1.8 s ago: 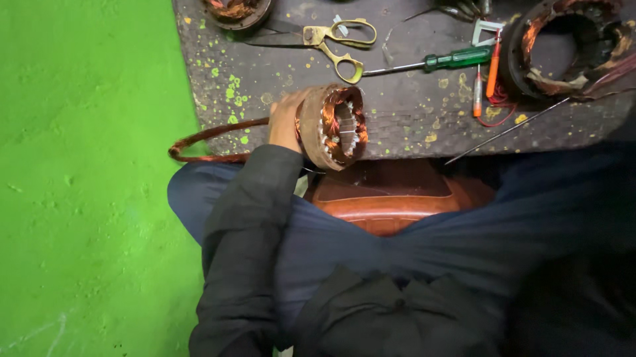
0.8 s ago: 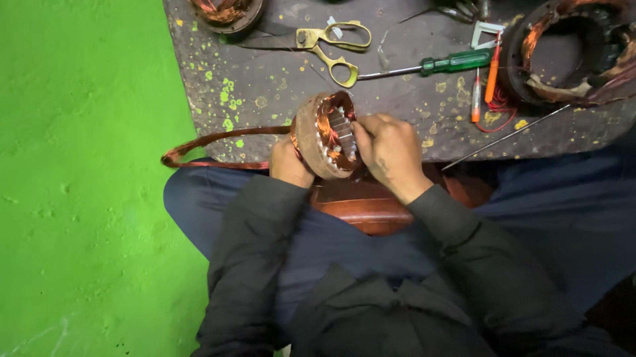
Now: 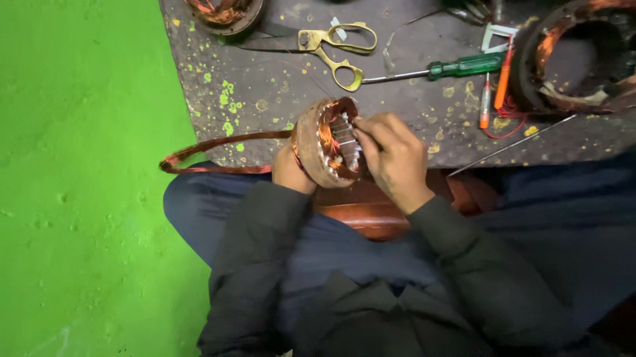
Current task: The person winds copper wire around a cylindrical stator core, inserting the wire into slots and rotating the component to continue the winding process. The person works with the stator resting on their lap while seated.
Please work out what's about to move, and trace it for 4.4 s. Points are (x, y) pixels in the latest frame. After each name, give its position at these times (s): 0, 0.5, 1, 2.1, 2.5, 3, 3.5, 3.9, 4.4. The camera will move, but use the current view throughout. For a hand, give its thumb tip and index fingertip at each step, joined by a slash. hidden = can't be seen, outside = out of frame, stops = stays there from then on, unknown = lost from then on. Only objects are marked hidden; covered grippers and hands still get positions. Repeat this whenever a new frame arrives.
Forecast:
small stator core with copper windings and white slot liners: (327, 142) (327, 143) (330, 135) (370, 192) (345, 121) (339, 110) (350, 120) (354, 122) (355, 118)
long loop of bundled copper wire: (217, 153) (217, 146) (214, 135) (242, 136) (224, 138) (223, 123) (230, 112) (226, 132) (225, 137)
left hand: (343, 136)/(343, 119) (345, 129)/(346, 110) (346, 132)/(350, 107) (353, 169)/(359, 130) (342, 128)/(340, 107) (333, 124)/(325, 94) (325, 125)/(329, 115) (323, 134)/(328, 121) (263, 156)/(265, 152)
right hand: (358, 131)/(359, 120) (357, 135)/(357, 128) (332, 189)/(346, 154) (358, 217)/(376, 176) (348, 168)/(369, 130) (338, 157)/(360, 129) (383, 110)/(393, 101) (381, 113)/(387, 112) (360, 129)/(355, 113)

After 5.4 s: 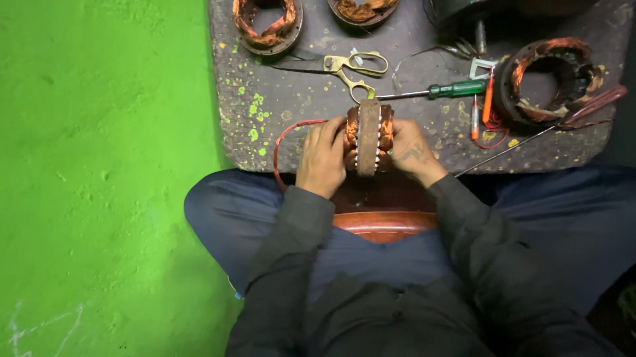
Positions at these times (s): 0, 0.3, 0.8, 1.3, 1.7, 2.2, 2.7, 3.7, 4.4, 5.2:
small stator core with copper windings and white slot liners: (369, 137) (366, 140) (362, 136) (360, 136) (355, 120) (358, 121) (353, 122) (350, 121) (354, 125) (360, 125)
long loop of bundled copper wire: (284, 139) (286, 138) (280, 124) (278, 127) (280, 124) (294, 118) (293, 126) (294, 128) (294, 126) (302, 120)
left hand: (339, 149)/(346, 127) (340, 148)/(346, 132) (333, 129)/(335, 118) (341, 137)/(347, 131) (325, 127)/(335, 113) (345, 124)/(345, 110) (339, 121)/(333, 114) (336, 121)/(334, 101) (343, 113)/(330, 91) (366, 119)/(362, 83)
right hand: (371, 141)/(367, 135) (369, 146)/(363, 141) (393, 128)/(392, 118) (388, 146)/(385, 120) (387, 118)/(387, 111) (383, 117)/(389, 107) (383, 122)/(380, 112) (376, 118)/(379, 108) (379, 119)/(391, 113) (381, 117)/(394, 111)

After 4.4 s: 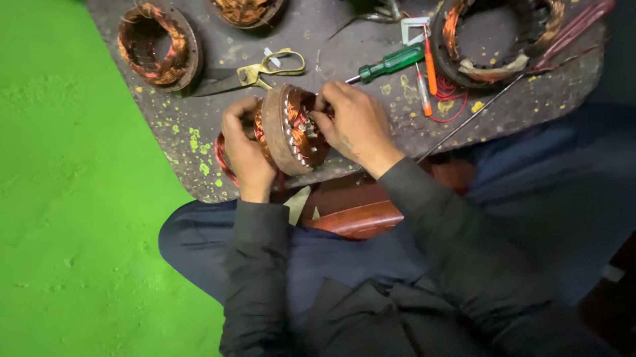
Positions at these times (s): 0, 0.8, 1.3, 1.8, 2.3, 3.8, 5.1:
small stator core with copper windings and white slot liners: (291, 129) (297, 127) (296, 132) (294, 133) (302, 142) (301, 148) (297, 145)
left hand: (278, 118)/(253, 99) (303, 117)/(282, 81) (304, 124)/(288, 86) (293, 117)/(279, 87) (293, 161)/(294, 144) (256, 190)/(260, 164) (303, 158)/(293, 142)
right hand: (315, 115)/(326, 104) (318, 110)/(330, 99) (320, 112)/(334, 106) (327, 127)/(337, 110) (341, 152)/(343, 140) (330, 152)/(326, 145) (329, 149)/(331, 138)

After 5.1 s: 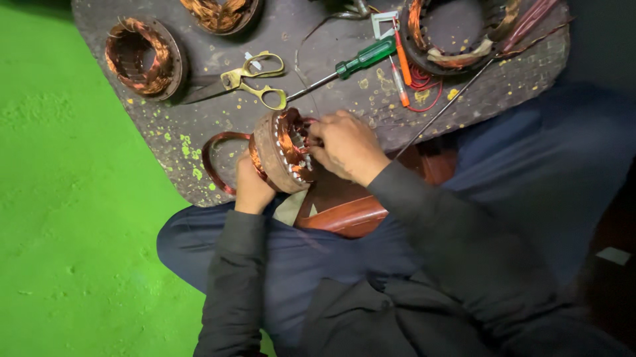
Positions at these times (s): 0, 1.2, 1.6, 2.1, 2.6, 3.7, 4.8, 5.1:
small stator core with copper windings and white slot liners: (283, 150) (277, 153) (275, 155) (282, 151) (285, 150) (286, 146) (307, 143) (311, 142)
long loop of bundled copper wire: (212, 154) (203, 157) (200, 156) (209, 163) (214, 170) (215, 170) (216, 157) (206, 157)
left hand: (290, 162)/(280, 147) (273, 169)/(265, 148) (275, 172)/(265, 146) (281, 168)/(274, 147) (273, 141)/(255, 107) (280, 141)/(243, 106) (279, 172)/(281, 155) (271, 182)/(278, 171)
right hand: (314, 152)/(316, 141) (315, 159)/(308, 150) (316, 160)/(305, 152) (294, 128)/(298, 118) (294, 129)/(298, 120) (314, 139)/(299, 120) (333, 156)/(316, 141) (340, 156)/(317, 141)

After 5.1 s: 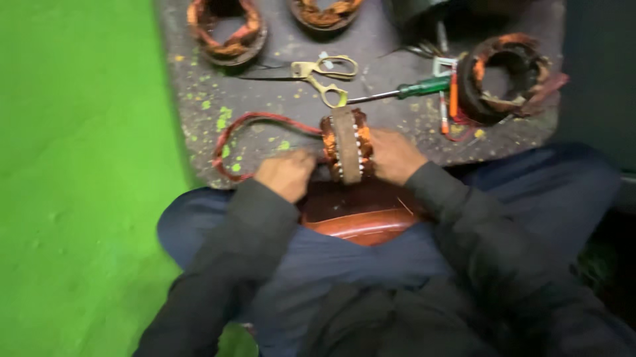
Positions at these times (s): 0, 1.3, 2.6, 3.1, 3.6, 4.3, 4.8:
long loop of bundled copper wire: (241, 131) (274, 147) (280, 146) (281, 147) (280, 157) (281, 150) (276, 149)
left hand: (301, 172)/(309, 163) (324, 150)/(326, 129) (327, 150)/(322, 132) (315, 142)/(319, 126) (316, 145)/(314, 134) (324, 149)/(323, 142) (311, 148)/(317, 135)
right hand: (369, 163)/(355, 145) (376, 144)/(356, 132) (373, 128)/(371, 120) (370, 134)/(366, 119) (371, 138)/(369, 134) (366, 152)/(361, 132) (364, 146)/(361, 128)

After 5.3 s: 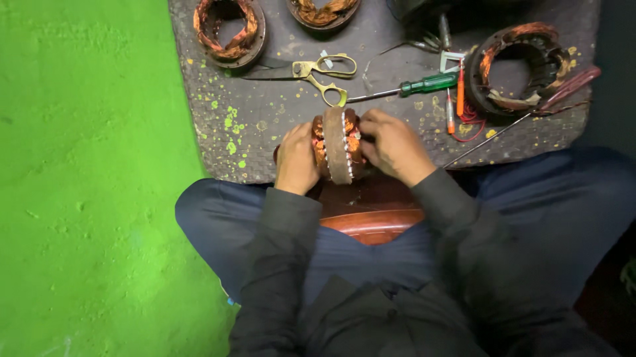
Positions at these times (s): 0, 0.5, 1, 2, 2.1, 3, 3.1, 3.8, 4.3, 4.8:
small stator core with copper windings and white slot liners: (337, 145) (332, 142) (327, 143) (326, 144) (325, 146) (326, 147) (320, 150) (319, 149) (323, 153) (321, 155)
left hand: (316, 147)/(320, 126) (313, 148)/(312, 129) (318, 141)/(311, 128) (319, 144)/(318, 125) (314, 146)/(306, 131) (328, 138)/(319, 116) (320, 134)/(314, 119) (320, 140)/(314, 118) (324, 145)/(322, 121) (320, 145)/(318, 123)
right hand: (362, 144)/(359, 130) (364, 136)/(355, 116) (353, 138)/(351, 127) (350, 137)/(351, 130) (351, 136)/(352, 129) (345, 138)/(356, 133) (346, 139)/(353, 131) (354, 142)/(360, 137) (343, 141)/(353, 134) (346, 144)/(352, 134)

